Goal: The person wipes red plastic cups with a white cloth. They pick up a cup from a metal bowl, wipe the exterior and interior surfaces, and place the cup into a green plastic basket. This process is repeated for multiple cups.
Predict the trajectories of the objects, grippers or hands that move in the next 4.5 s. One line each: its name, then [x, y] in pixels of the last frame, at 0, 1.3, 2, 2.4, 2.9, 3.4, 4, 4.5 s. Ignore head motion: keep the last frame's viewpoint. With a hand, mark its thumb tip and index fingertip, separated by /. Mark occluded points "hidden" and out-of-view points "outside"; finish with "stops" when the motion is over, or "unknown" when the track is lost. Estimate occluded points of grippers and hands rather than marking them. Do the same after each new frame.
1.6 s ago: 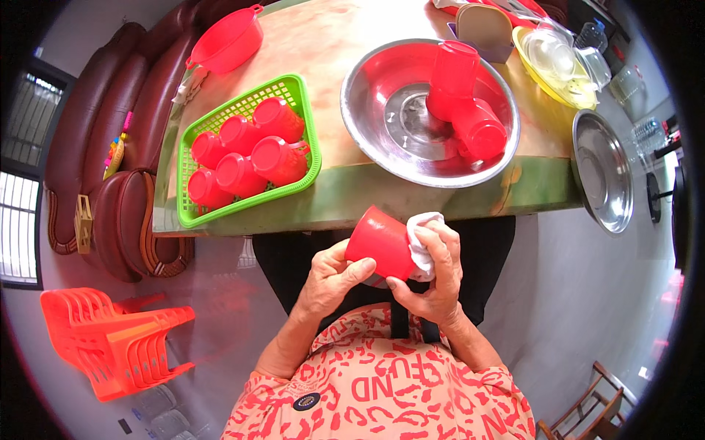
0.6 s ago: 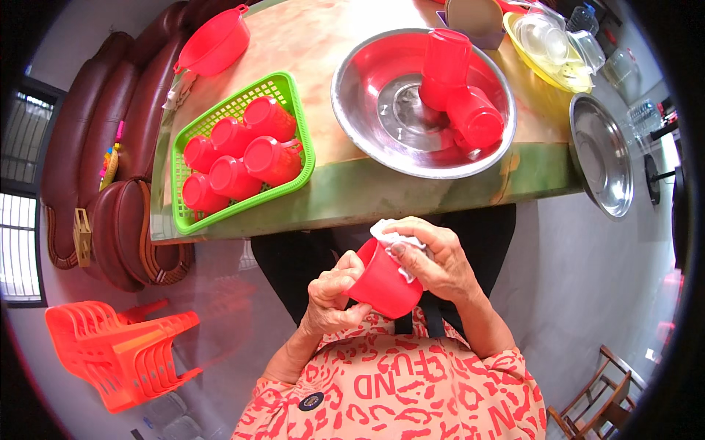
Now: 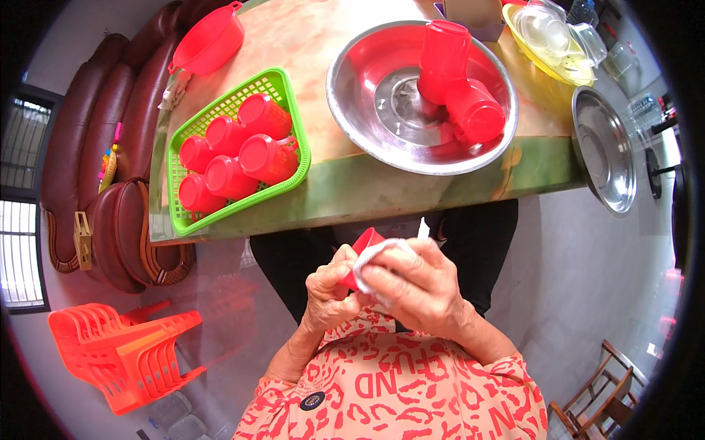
red plastic cup: [365, 255] [344, 245] [332, 254] [335, 260] [332, 269] [341, 237] [382, 248] [396, 254]
white cloth: [382, 262] [379, 250] [363, 256] [362, 245] [338, 227] [366, 217] [398, 275] [421, 272]
left hand: [371, 295]/[370, 269] [357, 273]/[349, 256] [332, 276]/[328, 248] [331, 286]/[329, 260] [328, 289]/[329, 253] [328, 246]/[343, 225] [358, 246]/[376, 230] [375, 261]/[389, 245]
right hand: [382, 291]/[375, 267] [379, 278]/[363, 253] [367, 285]/[348, 261] [367, 274]/[350, 237] [350, 271]/[323, 233] [358, 246]/[354, 221] [383, 296]/[376, 285] [405, 296]/[409, 286]

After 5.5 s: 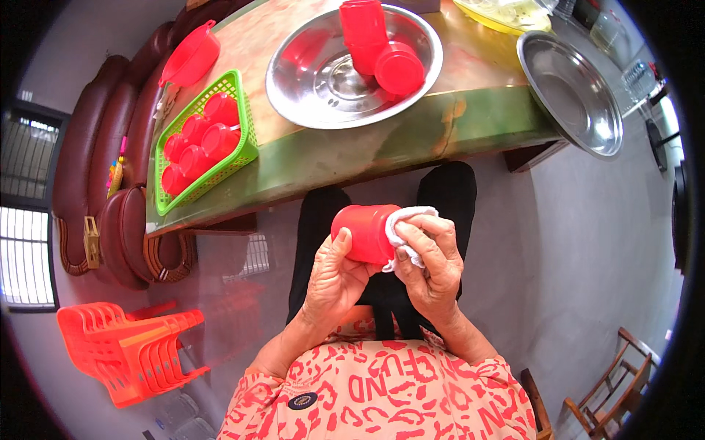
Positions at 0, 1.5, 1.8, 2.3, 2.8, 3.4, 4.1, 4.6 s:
red plastic cup: [366, 233] [524, 351] [509, 355] [480, 367] [472, 358] [480, 312] [455, 310] [457, 300]
white cloth: [407, 231] [532, 389] [517, 401] [503, 390] [501, 377] [498, 346] [503, 307] [494, 315]
left hand: [339, 227]/[364, 213] [506, 357]/[523, 339] [487, 370]/[508, 357] [455, 380]/[481, 368] [454, 372]/[473, 363] [449, 352]/[469, 334] [418, 343]/[442, 323] [420, 320]/[448, 297]
right hand: [393, 255]/[399, 229] [522, 383]/[538, 386] [495, 395]/[516, 398] [490, 385]/[510, 386] [496, 378]/[515, 372] [474, 354]/[500, 346] [493, 320]/[512, 289] [496, 310]/[501, 303]

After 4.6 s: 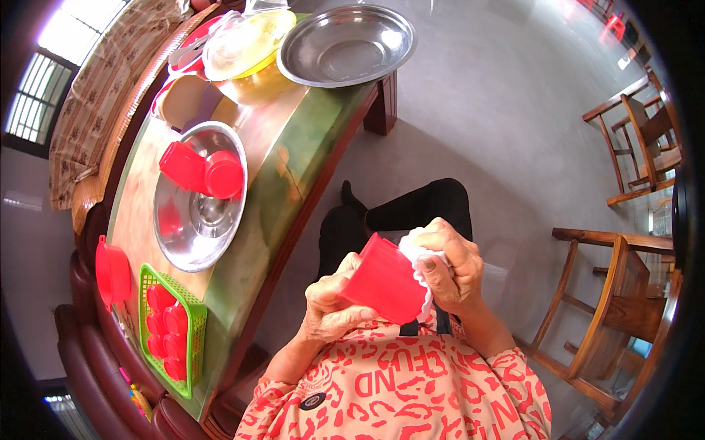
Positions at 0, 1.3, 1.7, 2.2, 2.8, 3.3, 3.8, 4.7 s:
red plastic cup: [386, 279] [363, 238] [370, 247] [369, 241] [363, 237] [368, 243] [368, 245] [353, 235]
white cloth: [420, 262] [430, 236] [417, 242] [421, 242] [408, 246] [406, 280] [412, 254] [379, 252]
left hand: [374, 317]/[377, 284] [343, 249]/[345, 223] [359, 262]/[358, 233] [342, 248]/[353, 223] [338, 244]/[350, 219] [343, 250]/[350, 226] [356, 256]/[358, 229] [355, 255]/[356, 234]
right hand: [415, 258]/[416, 249] [414, 239]/[428, 219] [406, 266]/[404, 236] [408, 265]/[417, 233] [396, 272]/[404, 231] [394, 281]/[397, 262] [391, 275]/[403, 240] [372, 265]/[370, 241]

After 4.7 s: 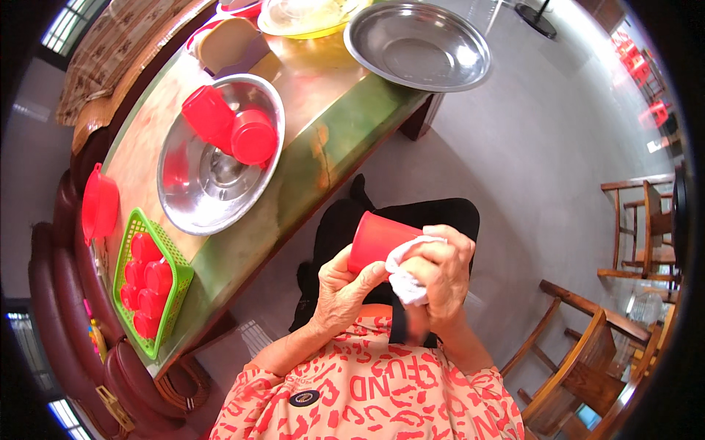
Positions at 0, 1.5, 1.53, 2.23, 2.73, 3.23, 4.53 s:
red plastic cup: [382, 245] [324, 271] [322, 272] [286, 278] [278, 257] [285, 262] [311, 269]
white cloth: [409, 273] [333, 241] [332, 243] [325, 253] [293, 279] [288, 276] [330, 284]
left hand: [380, 267]/[385, 244] [349, 299]/[330, 290] [346, 301]/[327, 291] [272, 294]/[291, 272] [264, 280]/[293, 248] [273, 286]/[298, 257] [302, 284]/[320, 268]
right hand: [397, 283]/[403, 260] [327, 246]/[314, 236] [327, 248]/[314, 238] [325, 246]/[313, 226] [294, 292]/[291, 253] [288, 283]/[271, 267] [330, 284]/[313, 261]

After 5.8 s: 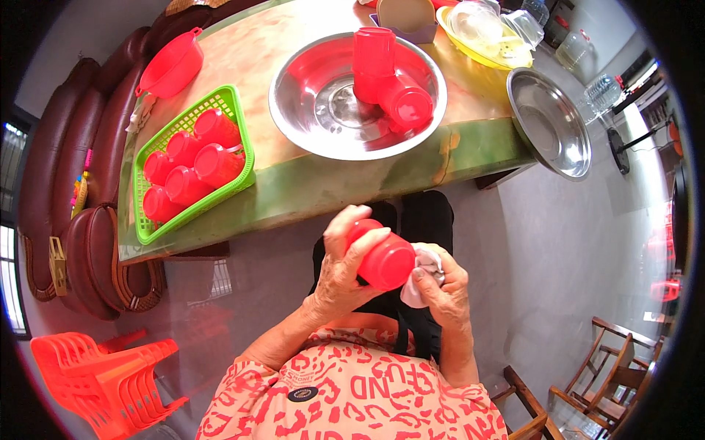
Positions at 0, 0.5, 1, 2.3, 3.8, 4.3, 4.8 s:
red plastic cup: [381, 256] [384, 274] [377, 267] [374, 258] [386, 262] [272, 252] [119, 170]
white cloth: [423, 273] [409, 248] [406, 254] [431, 269] [419, 241] [333, 266] [314, 247]
left hand: [394, 277]/[388, 228] [384, 303]/[386, 235] [366, 269]/[392, 237] [387, 270]/[376, 224] [405, 288]/[379, 221] [289, 271]/[264, 211] [136, 173]/[116, 164]
right hand: [415, 269]/[416, 246] [412, 251]/[396, 228] [392, 284]/[403, 243] [420, 270]/[425, 246] [423, 234]/[404, 228] [326, 263]/[316, 245] [306, 241]/[306, 240]

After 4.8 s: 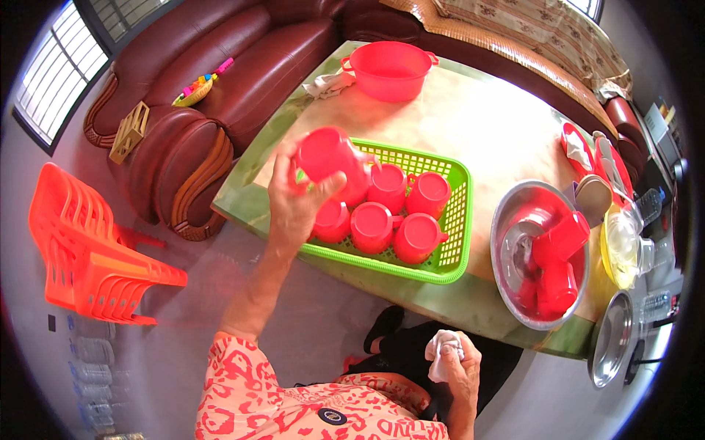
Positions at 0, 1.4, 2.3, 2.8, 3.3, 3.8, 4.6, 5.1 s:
red plastic cup: [329, 161] [347, 164] stops
white cloth: [444, 352] [452, 362] [479, 370] [500, 361] [528, 363] [508, 378] [483, 378] [474, 397]
red plastic cup: [566, 234] [566, 234] [566, 229] [560, 232] [518, 308] [484, 358] [470, 358] [471, 358]
left hand: [349, 182]/[317, 140] [491, 279]/[509, 245] [566, 252]/[562, 210] [564, 260]/[554, 208] [512, 303]/[518, 283] [487, 366]/[491, 327] [469, 334]/[477, 337] [469, 337]/[474, 343]
right hand: [444, 346]/[438, 340] [451, 361]/[448, 350] [480, 368]/[476, 358] [496, 362]/[498, 347] [533, 358]/[536, 346] [502, 373]/[524, 363] [466, 385]/[487, 371] [470, 387]/[487, 376]

